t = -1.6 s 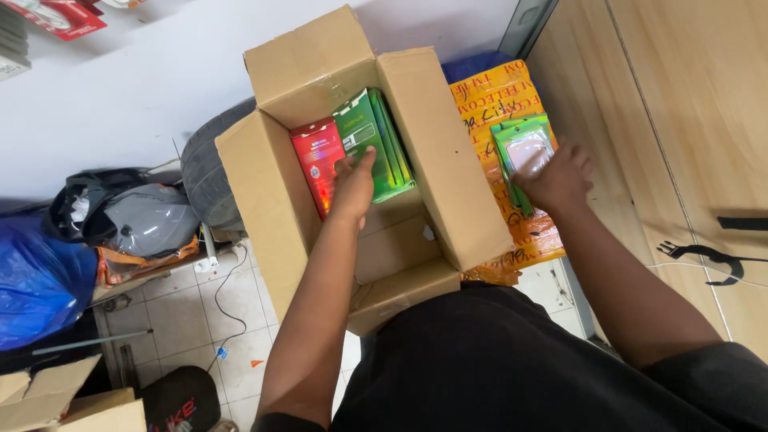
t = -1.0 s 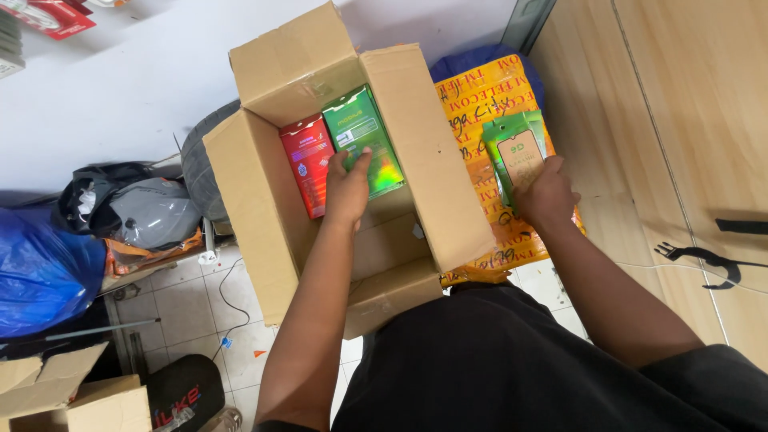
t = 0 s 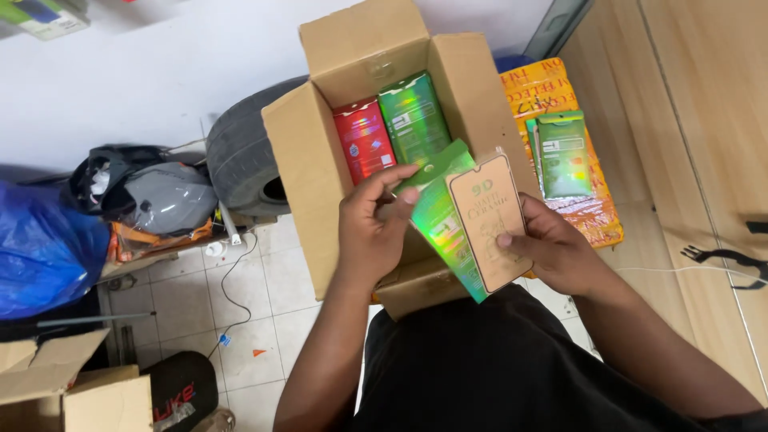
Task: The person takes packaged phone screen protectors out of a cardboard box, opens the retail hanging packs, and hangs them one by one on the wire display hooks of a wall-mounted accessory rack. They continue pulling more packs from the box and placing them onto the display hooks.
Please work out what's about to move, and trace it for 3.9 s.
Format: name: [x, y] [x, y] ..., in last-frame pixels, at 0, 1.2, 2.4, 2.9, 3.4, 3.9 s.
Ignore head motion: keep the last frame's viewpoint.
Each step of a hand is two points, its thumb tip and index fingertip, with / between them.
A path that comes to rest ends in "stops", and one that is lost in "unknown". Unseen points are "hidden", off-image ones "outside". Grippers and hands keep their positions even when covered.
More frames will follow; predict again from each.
green holographic retail pack: [446, 220] [434, 227] [441, 247] [454, 237] [450, 241] [449, 248]
tan-backed screen protector: [491, 223] [586, 155] [567, 165] [537, 113] [537, 106] [451, 187]
tan-backed screen protector: hidden [543, 153] [551, 179] stops
left hand: [416, 192]/[410, 171] [353, 173]/[397, 141] [380, 188]/[445, 169] [396, 175]/[475, 155] [400, 180]/[488, 176] [386, 180]/[484, 165]
right hand: [501, 237]/[485, 214] [582, 168]/[578, 151] [577, 170]/[589, 169] [538, 140]/[537, 120] [532, 136]/[518, 113] [481, 186]/[483, 154]

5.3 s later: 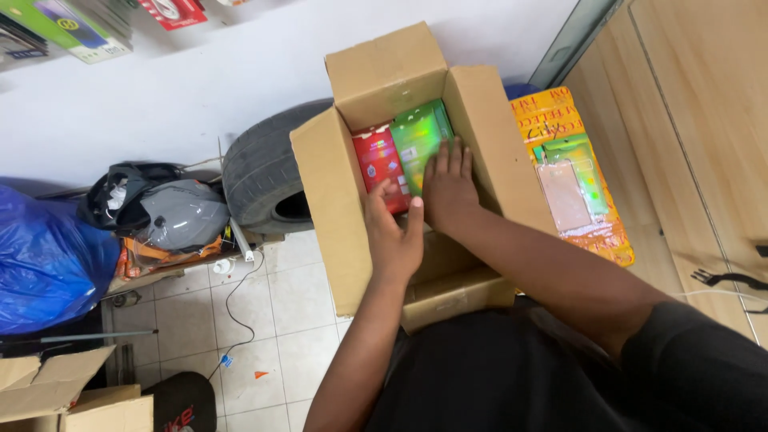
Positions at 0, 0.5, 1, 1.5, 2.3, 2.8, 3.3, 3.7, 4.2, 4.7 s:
green holographic retail pack: [424, 144] [396, 176] [391, 177] [378, 163] [425, 158] [442, 159] [446, 160] [450, 125] stops
green holographic retail pack: [578, 172] [578, 172] [578, 172] [578, 172] [578, 172] [727, 193] outside [603, 152] [475, 172] [481, 190]
tan-backed screen protector: [564, 196] [564, 196] [564, 196] [564, 196] [561, 198] [566, 192] [610, 179] [538, 181] [513, 169] [512, 114]
left hand: [417, 202]/[387, 180] [434, 180]/[391, 178] [437, 220]/[388, 183] [421, 210]/[370, 188] [456, 192]/[403, 171] [465, 193]/[415, 162] [460, 180]/[411, 158] [508, 153]/[471, 96] [422, 138]/[467, 128] [430, 152]/[487, 145]
right hand: [427, 191]/[439, 152] [537, 206]/[555, 184] [581, 218]/[610, 196] [564, 220]/[602, 191] [560, 229]/[606, 196] [574, 216]/[601, 193] [613, 194]/[631, 180] [558, 199]/[562, 175] [545, 182]/[548, 180] [504, 142]/[504, 125]

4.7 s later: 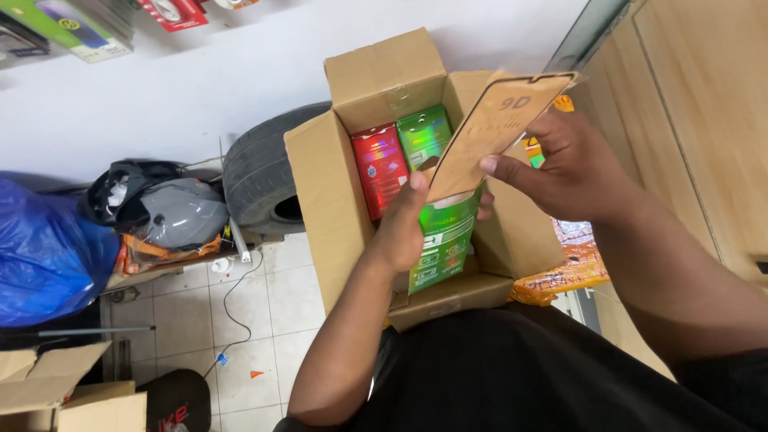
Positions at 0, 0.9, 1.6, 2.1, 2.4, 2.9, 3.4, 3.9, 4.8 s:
green holographic retail pack: [444, 234] [445, 260] [425, 172] [451, 163] [458, 166] [430, 148] stops
green holographic retail pack: [577, 183] [577, 183] [577, 183] [563, 182] [566, 192] [493, 217] [443, 235] [447, 254] [445, 241]
tan-backed screen protector: [584, 194] [584, 194] [584, 194] [564, 187] [570, 193] [520, 217] [479, 250] [552, 119] [463, 172]
left hand: [410, 173]/[473, 164] [386, 201]/[468, 188] [407, 174]/[382, 146] [448, 175]/[405, 151] [458, 196]/[418, 172] [489, 225]/[455, 167] [399, 190]/[421, 189] [396, 197]/[460, 183] [406, 200]/[453, 179]
right hand: [488, 164]/[487, 147] [458, 241]/[458, 216] [509, 235]/[524, 213] [544, 223]/[598, 187] [550, 231]/[602, 200] [525, 249]/[536, 198] [502, 262]/[499, 239] [514, 163]/[519, 139] [458, 202]/[454, 152]

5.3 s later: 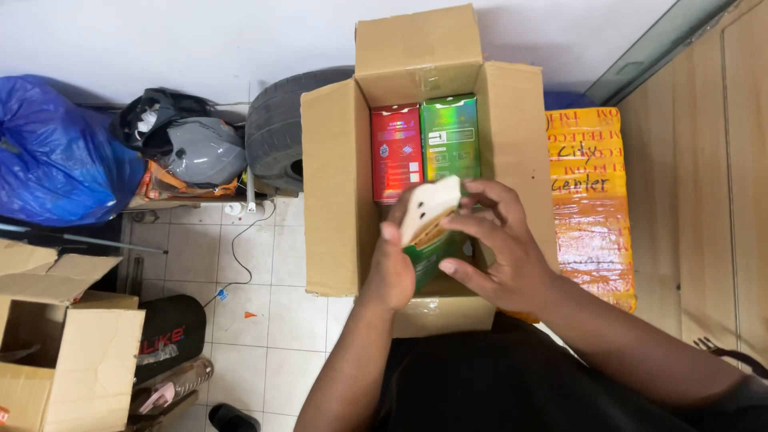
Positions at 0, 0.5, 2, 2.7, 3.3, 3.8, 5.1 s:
green holographic retail pack: [432, 234] [357, 211] [455, 137] [453, 132] [456, 138] [454, 127] outside
stack of green retail packs: [451, 142] [451, 142] [451, 142] [446, 130] [448, 136] [443, 123] outside
left hand: [387, 228]/[444, 187] [282, 159]/[356, 141] [325, 180]/[351, 157] [330, 180]/[352, 163] [319, 166]/[350, 151] [345, 165]/[354, 157] outside
right hand: [445, 265]/[448, 222] [368, 267]/[407, 204] [437, 145]/[460, 171] [445, 145]/[453, 159] [451, 148]/[455, 156] [448, 140]/[462, 142] [264, 14]/outside

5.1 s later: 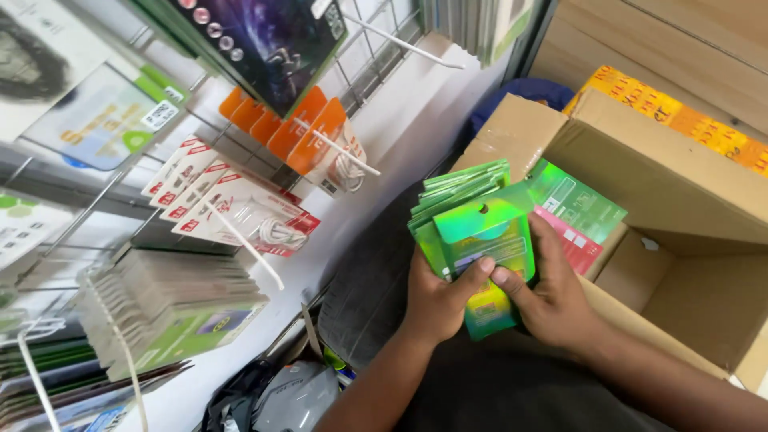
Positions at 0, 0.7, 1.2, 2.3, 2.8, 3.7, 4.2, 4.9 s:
green holographic retail pack: hidden hidden hidden hidden [424, 301] [427, 301] [432, 267] [458, 277]
green holographic retail pack: hidden [407, 304] [410, 330] [401, 305] [443, 180] [351, 72] [326, 89] [326, 89]
green holographic retail pack: [490, 264] [473, 223] [435, 130] [335, 80] [335, 80] hidden hidden hidden
stack of green retail packs: [473, 242] [425, 279] [421, 294] [403, 283] [423, 292] [424, 292] [428, 260] [427, 282]
left hand: [485, 257]/[467, 220] [433, 282]/[420, 252] [414, 299]/[398, 266] [421, 291]/[399, 262] [418, 291]/[399, 265] [420, 291]/[400, 263] [429, 261]/[406, 229] [427, 289]/[427, 256]
right hand: [496, 274]/[524, 211] [481, 183]/[481, 173] [451, 79]/[453, 82] [437, 236]/[437, 219] [480, 107]/[478, 96] [352, 28]/[365, 21] [442, 210]/[449, 202] [454, 240]/[458, 212]

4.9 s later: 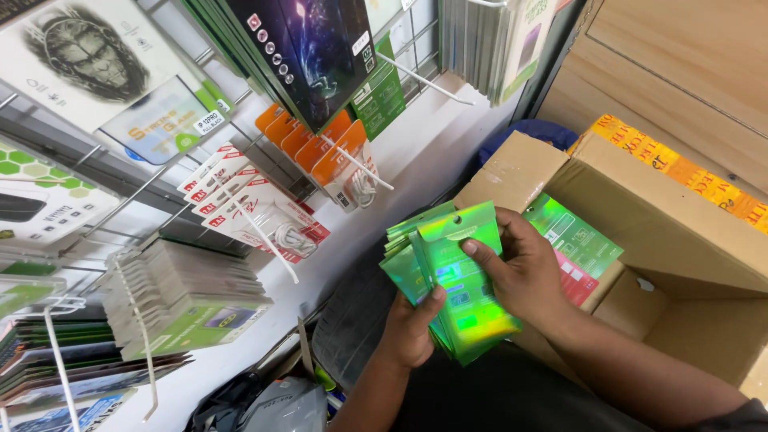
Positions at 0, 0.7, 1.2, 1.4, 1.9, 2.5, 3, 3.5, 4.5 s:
green holographic retail pack: [470, 276] [485, 171] [432, 140] [405, 117] [380, 95] [380, 95] [380, 95] hidden hidden
stack of green retail packs: [438, 283] [444, 295] [434, 295] [433, 297] [432, 295] [433, 301] [440, 299] [443, 301] [421, 277]
green holographic retail pack: hidden [460, 296] [446, 292] [445, 294] [447, 295] [472, 254] [475, 165] [401, 112] [377, 89]
green holographic retail pack: hidden hidden hidden hidden hidden hidden [445, 305] [447, 307] [464, 277]
left hand: [439, 289]/[439, 260] [437, 293]/[434, 272] [425, 293]/[420, 273] [421, 294]/[415, 273] [425, 293]/[416, 267] [434, 292]/[425, 268] [435, 298]/[429, 276] [438, 305]/[429, 278] [443, 288]/[433, 264]
right hand: [468, 243]/[472, 217] [496, 136]/[500, 129] [437, 102]/[440, 91] [408, 87]/[408, 72] [406, 214]/[415, 197] [470, 200]/[471, 211] [488, 106]/[477, 108] [412, 66]/[411, 70] [455, 222]/[462, 220]

